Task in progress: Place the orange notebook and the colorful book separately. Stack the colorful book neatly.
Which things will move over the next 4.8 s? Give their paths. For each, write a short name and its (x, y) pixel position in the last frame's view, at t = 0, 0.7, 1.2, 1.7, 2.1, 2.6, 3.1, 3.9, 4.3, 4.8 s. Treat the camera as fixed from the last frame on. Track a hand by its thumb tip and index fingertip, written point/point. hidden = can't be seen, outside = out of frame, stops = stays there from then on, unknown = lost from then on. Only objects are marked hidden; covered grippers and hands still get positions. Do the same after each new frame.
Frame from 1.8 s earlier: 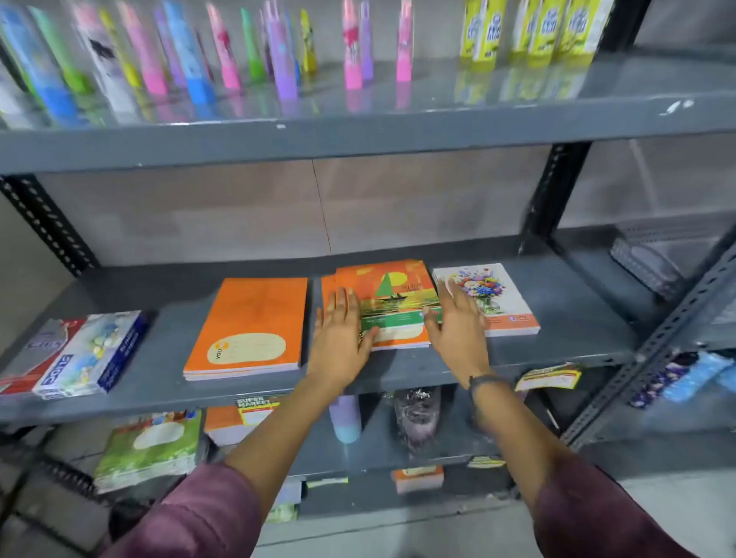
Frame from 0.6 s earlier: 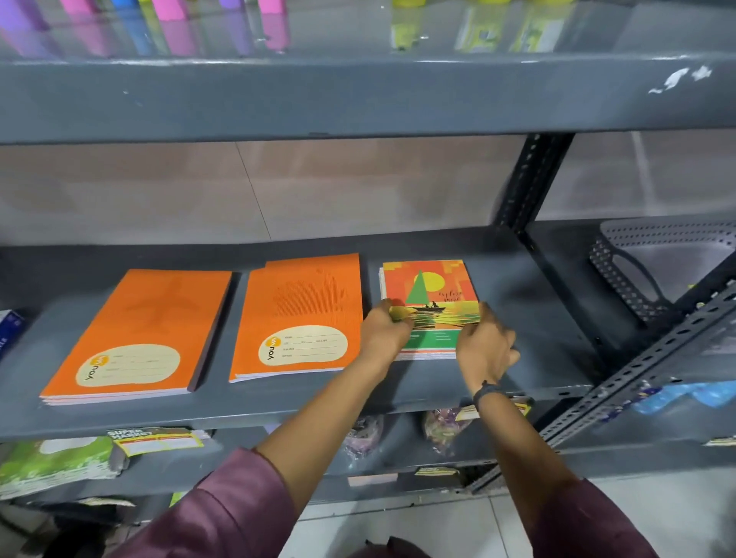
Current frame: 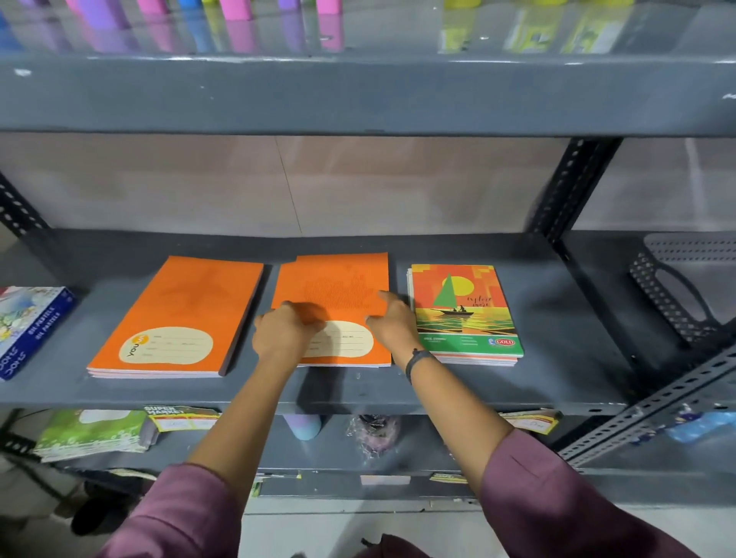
orange notebook: (333, 307) (266, 287) (184, 315) (169, 320) (169, 320) (169, 320) (169, 320) (169, 320) hidden hidden
colorful sailboat book: hidden (366, 306) (366, 306) (347, 306) (359, 295) (464, 306) stops
orange notebook: hidden (309, 297) (309, 297) (309, 297) (309, 297) (309, 297) (327, 306) (288, 288) (188, 311) (182, 313)
left hand: (322, 318)/(293, 319) (207, 293)/(196, 288) (126, 321)/(106, 329) (292, 335)/(297, 311) (317, 303)/(315, 299) (432, 306)/(430, 291) (311, 324)/(284, 313) (223, 301)/(215, 290) (109, 329)/(105, 322) (137, 327)/(126, 298)
right hand: (366, 317)/(380, 291) (294, 298)/(315, 273) (207, 336)/(223, 318) (349, 318)/(368, 305) (385, 292)/(395, 278) (497, 319)/(500, 303) (363, 321)/(373, 300) (311, 322)/(333, 301) (209, 340)/(225, 324) (253, 314)/(276, 307)

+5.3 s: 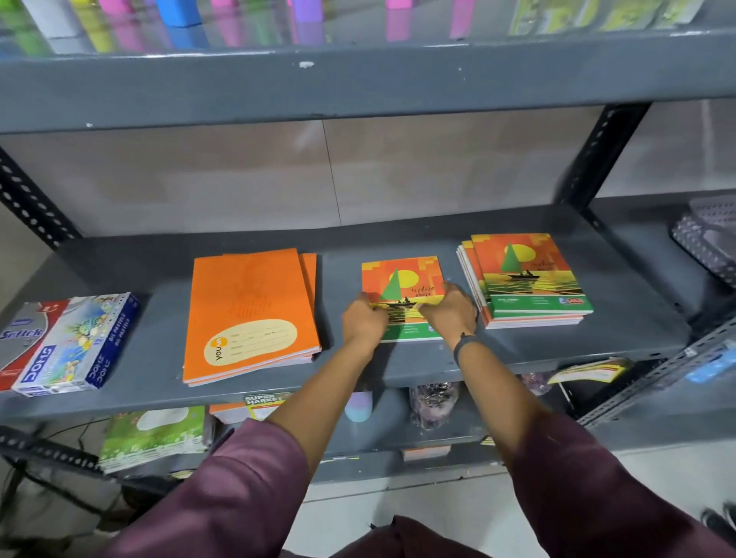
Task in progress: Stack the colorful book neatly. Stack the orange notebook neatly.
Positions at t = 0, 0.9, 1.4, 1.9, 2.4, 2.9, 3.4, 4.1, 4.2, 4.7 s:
colorful sailboat book: (405, 298) (529, 271) (537, 275) (525, 278) (534, 277) (521, 271) stops
stack of colorful books: (532, 321) (532, 321) (535, 286) (524, 287) (531, 286) (519, 283) stops
left hand: (373, 309)/(372, 306) (496, 274)/(491, 274) (473, 240)/(490, 263) (479, 235)/(508, 259) (539, 293)/(496, 279) (508, 324)/(488, 285) (512, 322)/(494, 285) (489, 308)/(469, 280) (435, 296)/(424, 282) (176, 315)/(180, 321)
right hand: (421, 305)/(437, 296) (553, 274)/(556, 271) (579, 232)/(568, 248) (566, 228)/(550, 251) (560, 293)/(544, 264) (569, 323)/(556, 259) (566, 328)/(559, 262) (533, 289)/(544, 237) (496, 277)/(503, 248) (332, 277)/(331, 278)

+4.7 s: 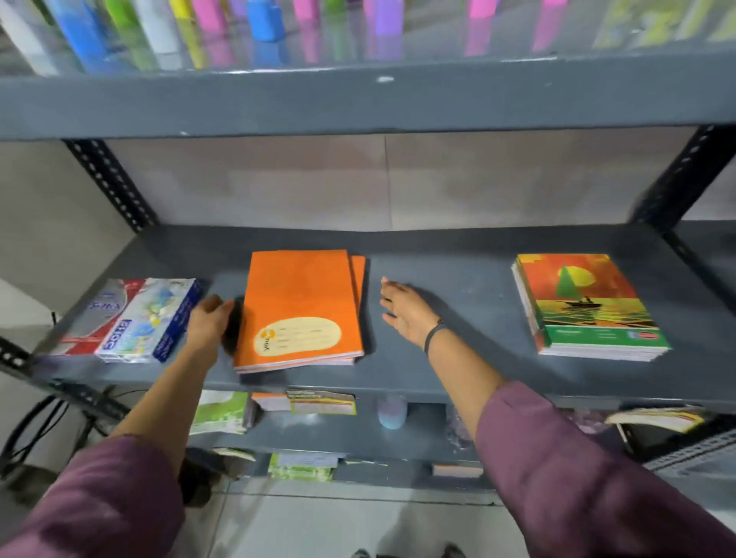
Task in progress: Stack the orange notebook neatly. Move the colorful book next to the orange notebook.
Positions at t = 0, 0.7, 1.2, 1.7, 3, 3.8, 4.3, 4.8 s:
orange notebook: (299, 306) (315, 304) (306, 303) (302, 302) (305, 301) (370, 303) (377, 302) (377, 302)
stack of orange notebooks: (358, 282) (316, 313) (309, 311) (305, 310) (306, 310) (369, 312) (375, 311) (375, 311)
left hand: (235, 306)/(239, 312) (266, 275)/(273, 278) (264, 380)/(260, 318) (263, 366)/(252, 335) (255, 323)/(259, 311) (319, 327)/(322, 313) (467, 322)/(458, 300) (558, 322)/(552, 310)
right hand: (383, 284)/(381, 284) (358, 271)/(362, 280) (340, 389)/(349, 301) (346, 370)/(353, 295) (327, 340)/(338, 321) (396, 334)/(404, 318) (517, 310)/(518, 303) (666, 305)/(640, 311)

